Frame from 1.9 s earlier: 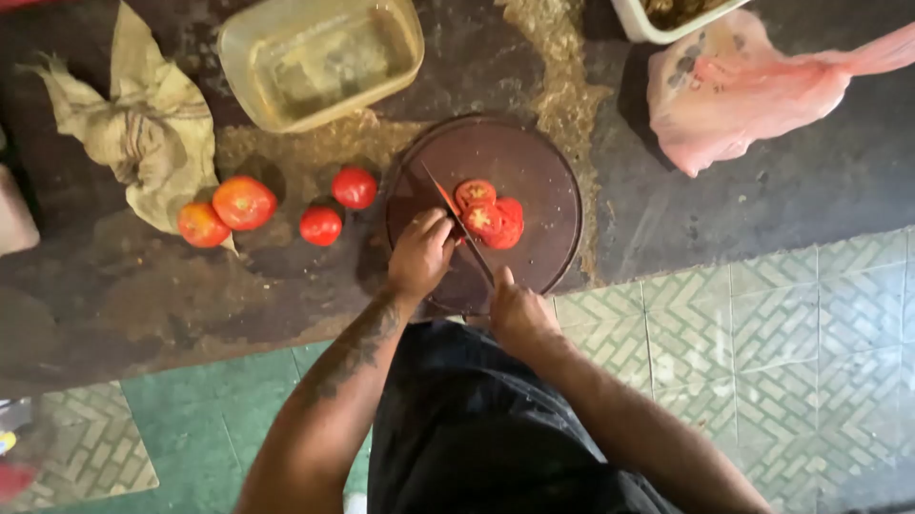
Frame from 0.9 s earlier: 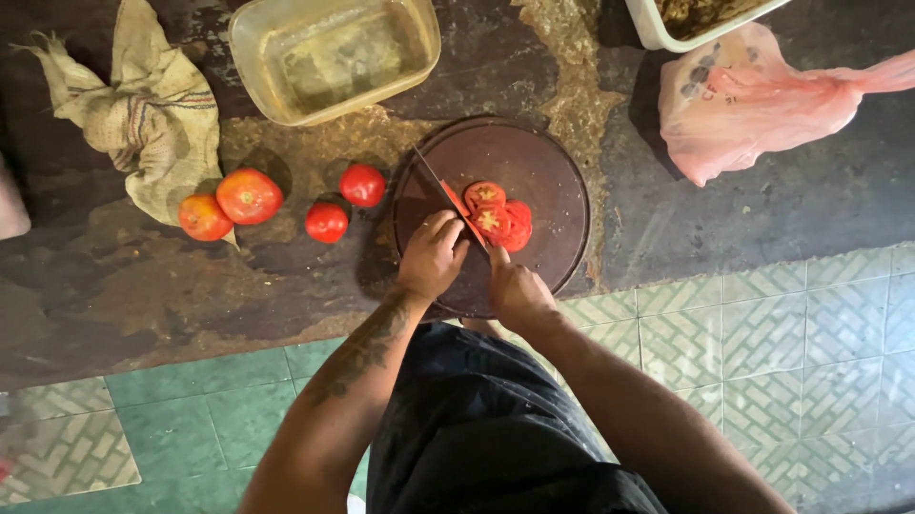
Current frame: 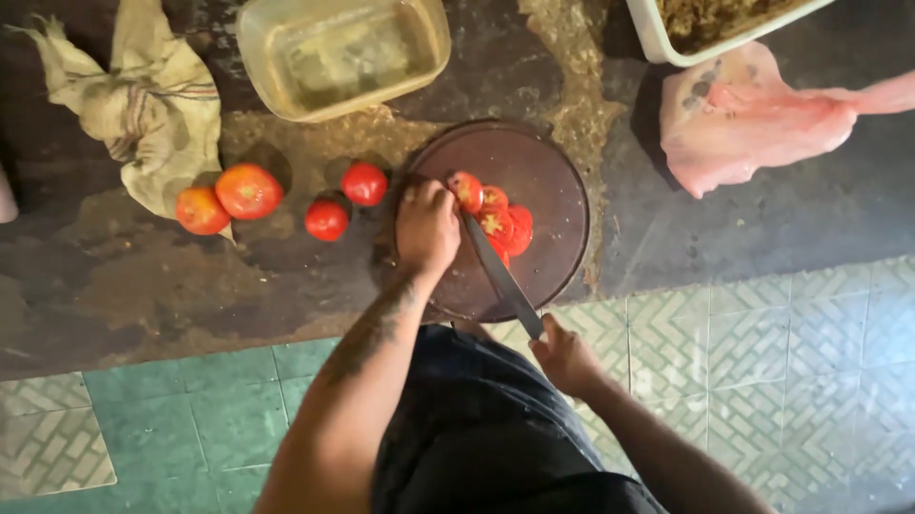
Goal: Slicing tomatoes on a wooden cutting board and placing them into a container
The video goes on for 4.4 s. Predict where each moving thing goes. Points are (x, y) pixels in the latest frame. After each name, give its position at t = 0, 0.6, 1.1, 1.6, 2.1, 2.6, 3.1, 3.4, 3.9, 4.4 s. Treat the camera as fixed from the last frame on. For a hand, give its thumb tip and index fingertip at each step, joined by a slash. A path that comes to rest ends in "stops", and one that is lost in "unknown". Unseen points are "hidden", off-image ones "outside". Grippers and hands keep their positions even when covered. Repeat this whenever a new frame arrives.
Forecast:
large kitchen knife with a white handle: (505, 283) (568, 258) (499, 258) (498, 222) (469, 278) (529, 290) (546, 292) (527, 295) (535, 299) (512, 253)
sliced red tomato: (493, 218) (493, 211) (486, 204) (364, 29) (358, 39) stops
small red tomato: (365, 183) (365, 183) (365, 183) (365, 183) (403, 180) (496, 244) (506, 235) (489, 245) stops
left hand: (451, 210)/(449, 203) (487, 211)/(463, 178) (521, 213)/(510, 190) (383, 36)/(362, 6) (421, 197)/(401, 150) (493, 267)/(507, 235) (508, 259)/(519, 221) (490, 270)/(500, 236) stops
right hand: (535, 343)/(540, 334) (565, 325)/(570, 316) (496, 290)/(493, 282) (519, 258)/(513, 263) (487, 331)/(488, 323) (547, 354)/(547, 335) (561, 357)/(562, 343) (552, 360)/(551, 347) (558, 360)/(557, 345) (516, 322)/(529, 297)

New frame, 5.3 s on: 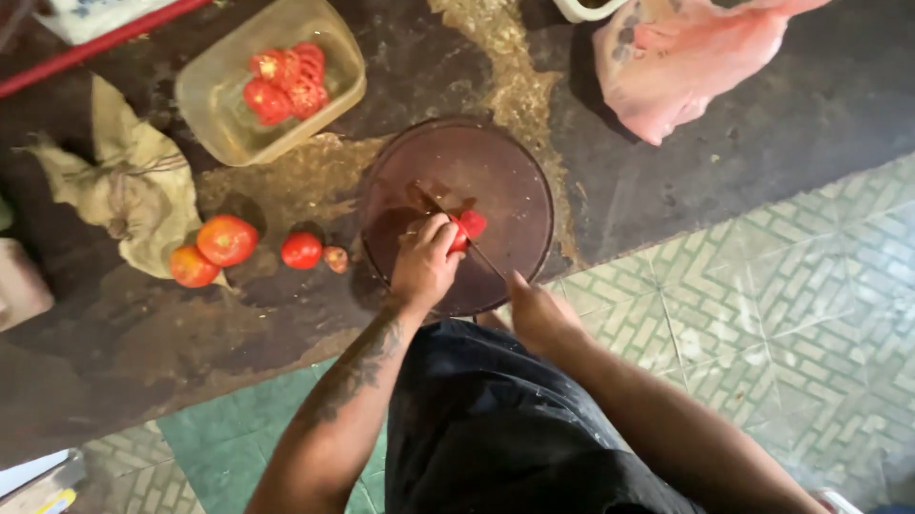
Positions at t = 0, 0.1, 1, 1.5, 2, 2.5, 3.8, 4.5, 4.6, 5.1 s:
large kitchen knife with a white handle: (479, 253) (470, 243) (475, 257) (472, 247) (508, 287) (495, 275) (501, 285) (463, 249) (485, 280) (465, 259)
left hand: (462, 255)/(458, 225) (460, 254)/(455, 224) (459, 253)/(451, 227) (461, 252)/(451, 229) (465, 253)/(452, 230) (462, 257)/(454, 230) (456, 254)/(443, 235) stops
right hand: (498, 301)/(502, 280) (491, 307)/(495, 279) (489, 313)/(496, 263) (503, 299)/(496, 268) (544, 337)/(541, 317) (535, 326)/(524, 290) (536, 329)/(535, 321) (484, 312)/(485, 275) (520, 324)/(516, 311) (505, 316)/(488, 289)

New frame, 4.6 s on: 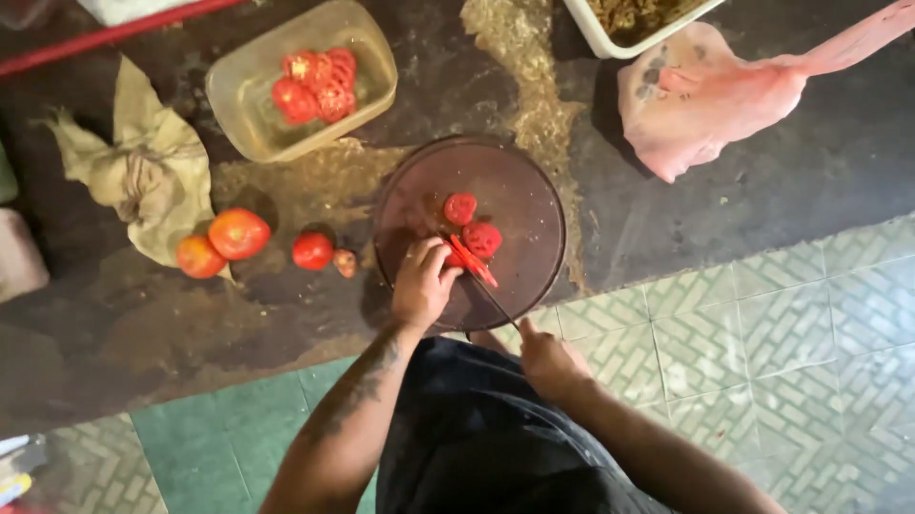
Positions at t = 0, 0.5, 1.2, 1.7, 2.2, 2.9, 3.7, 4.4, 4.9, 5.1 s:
large kitchen knife with a white handle: (492, 297) (477, 275) (493, 296) (487, 294) (489, 296) (486, 301) (475, 295) (443, 247) (465, 277) (469, 290)
small red tomato: (472, 244) (474, 246) (467, 242) (465, 238) (461, 239) (454, 238) (453, 239) (457, 236) (464, 234) (464, 234)
left hand: (465, 267)/(453, 248) (462, 267)/(454, 247) (457, 264)/(447, 253) (455, 261)/(448, 247) (452, 266)/(442, 254) (446, 263)/(439, 262) (449, 261)/(439, 258) (445, 267)/(450, 260) (479, 319)/(438, 267) (485, 325)/(439, 266)
right hand: (523, 344)/(520, 330) (511, 335)/(497, 306) (528, 352)/(533, 346) (515, 341)/(515, 322) (525, 350)/(529, 345) (524, 359)/(532, 357) (507, 346)/(513, 341) (476, 297)/(475, 270) (482, 319)/(486, 318) (483, 333)/(492, 337)

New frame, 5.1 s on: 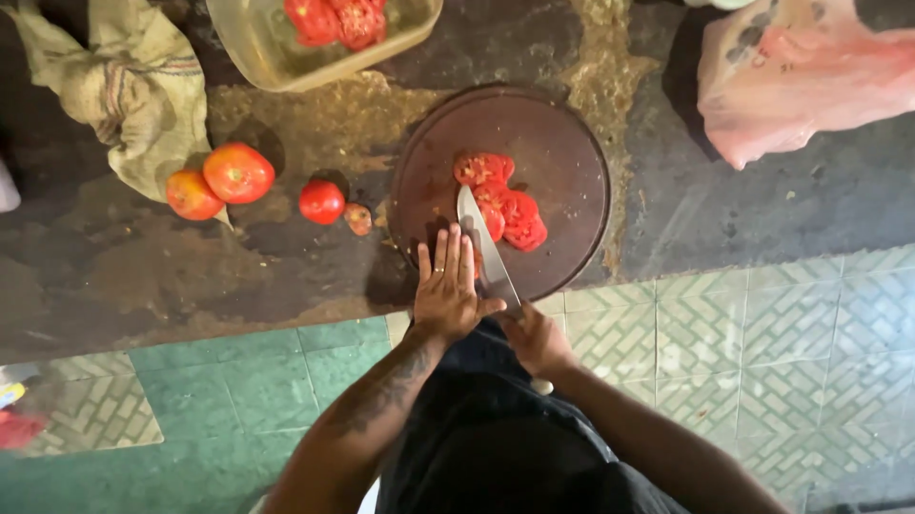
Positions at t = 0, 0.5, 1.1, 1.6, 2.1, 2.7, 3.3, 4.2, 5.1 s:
large kitchen knife with a white handle: (492, 267) (491, 292) (529, 323) (557, 284) (478, 220) (497, 237) (488, 269) (530, 295) (509, 232)
small red tomato: (503, 206) (503, 206) (503, 206) (501, 209) (477, 170) (289, 7) (308, 16) stops
small red tomato: (320, 201) (320, 201) (320, 201) (320, 201) (320, 201) (320, 201) (425, 228) (485, 232) (491, 231)
tomato stem-end piece: (473, 263) (470, 259) (405, 226) (369, 201) stops
left hand: (508, 309)/(464, 238) (508, 307)/(460, 239) (439, 246)/(387, 211) (464, 203)/(452, 171) (505, 163)/(474, 111) (278, 47)/(255, 0) (431, 253)/(438, 213) (491, 254)/(503, 224) (491, 253)/(497, 221)
right hand: (503, 316)/(511, 320) (501, 340)/(514, 340) (555, 364)/(570, 358) (561, 331)/(565, 335) (470, 265)/(485, 264) (511, 304)/(512, 313) (495, 351)/(496, 310) (549, 369)/(551, 351) (526, 312)/(532, 289)

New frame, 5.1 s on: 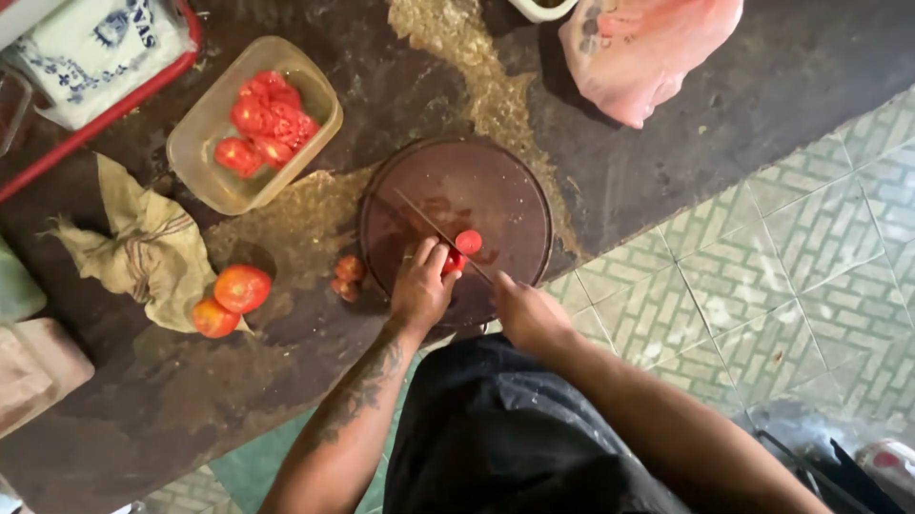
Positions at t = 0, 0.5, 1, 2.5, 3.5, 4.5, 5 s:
large kitchen knife with a white handle: (460, 253) (504, 293) (502, 301) (487, 289) (463, 284) (450, 268) (467, 291)
left hand: (458, 275)/(450, 247) (460, 273)/(448, 247) (460, 271)/(446, 246) (458, 274)/(442, 252) (452, 275)/(431, 257) (441, 268)/(432, 254) (441, 270)/(430, 259)
right hand: (500, 313)/(497, 293) (552, 363)/(549, 354) (538, 353)/(539, 344) (528, 351)/(534, 342) (500, 342)/(505, 334) (485, 326)/(483, 308) (501, 352)/(511, 343)

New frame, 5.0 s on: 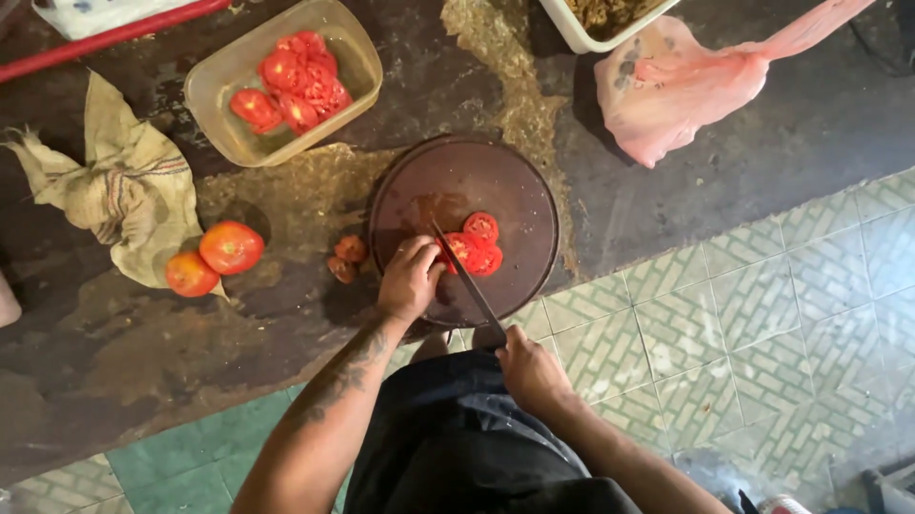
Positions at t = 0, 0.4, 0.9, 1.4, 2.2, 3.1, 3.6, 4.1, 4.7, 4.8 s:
large kitchen knife with a white handle: (473, 288) (471, 290) (439, 243) (426, 225) (442, 249) (482, 287) (426, 239) (519, 291) (524, 299) (525, 308)
small red tomato: (470, 248) (470, 250) (472, 249) (473, 244) (475, 249) (473, 234) (287, 92) (299, 65) stops
large orange-red tomato: (230, 247) (230, 247) (230, 247) (230, 247) (230, 247) (230, 247) (276, 238) (325, 229) (473, 251) (477, 250)
left hand: (448, 265)/(441, 251) (439, 253)/(442, 249) (427, 248)/(431, 245) (427, 247)/(433, 246) (437, 255)/(434, 246) (500, 248)/(478, 214) (291, 116)/(265, 71) (352, 254)/(312, 199) (472, 277)/(484, 240) (475, 276)/(485, 242)
right hand: (499, 353)/(508, 347) (497, 353)/(507, 347) (470, 306)/(475, 297) (459, 279)/(466, 271) (458, 305)/(467, 291) (481, 316)/(478, 323) (445, 277)/(452, 279) (526, 344)/(539, 344) (538, 356)/(536, 319) (542, 365)/(545, 303)

